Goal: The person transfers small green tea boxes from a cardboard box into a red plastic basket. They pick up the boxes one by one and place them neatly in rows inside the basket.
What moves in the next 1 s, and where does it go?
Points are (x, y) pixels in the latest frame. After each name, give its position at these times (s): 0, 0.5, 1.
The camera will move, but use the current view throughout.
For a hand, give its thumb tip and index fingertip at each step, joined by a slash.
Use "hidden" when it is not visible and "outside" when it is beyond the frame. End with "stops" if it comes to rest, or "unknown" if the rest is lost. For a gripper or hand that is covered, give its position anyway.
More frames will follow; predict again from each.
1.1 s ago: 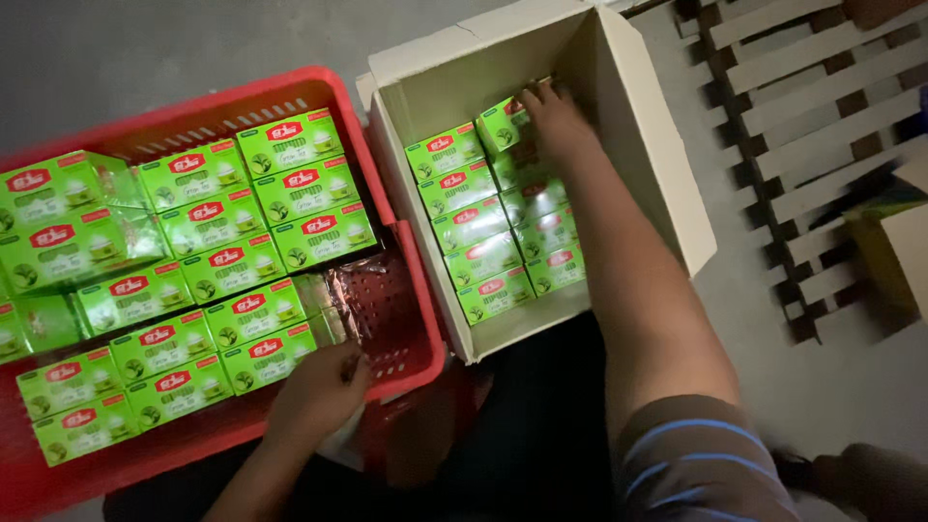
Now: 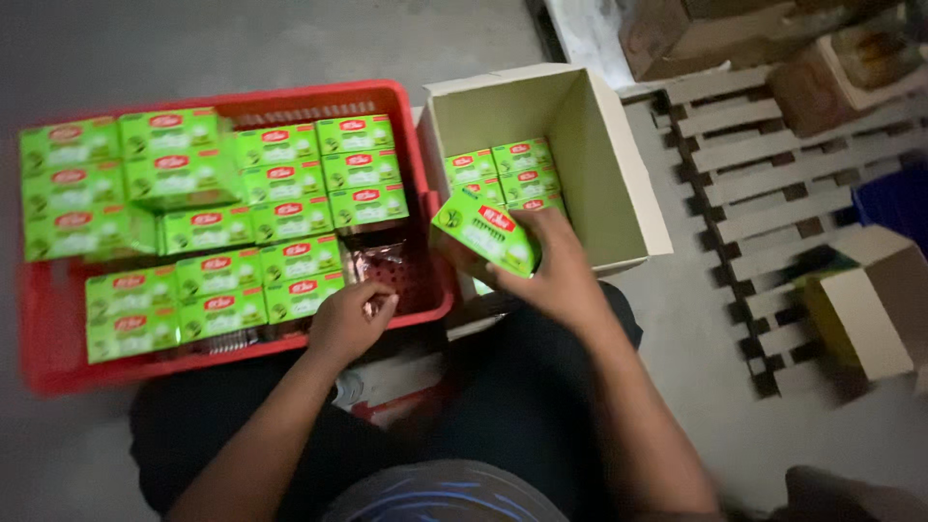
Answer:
small green tea box: (486, 235) (360, 309) (172, 259)
left hand: (394, 299)/(388, 296) (354, 316)/(328, 302) (176, 271)/(180, 314)
right hand: (492, 272)/(510, 213) (364, 358)/(365, 284) (436, 324)/(447, 252)

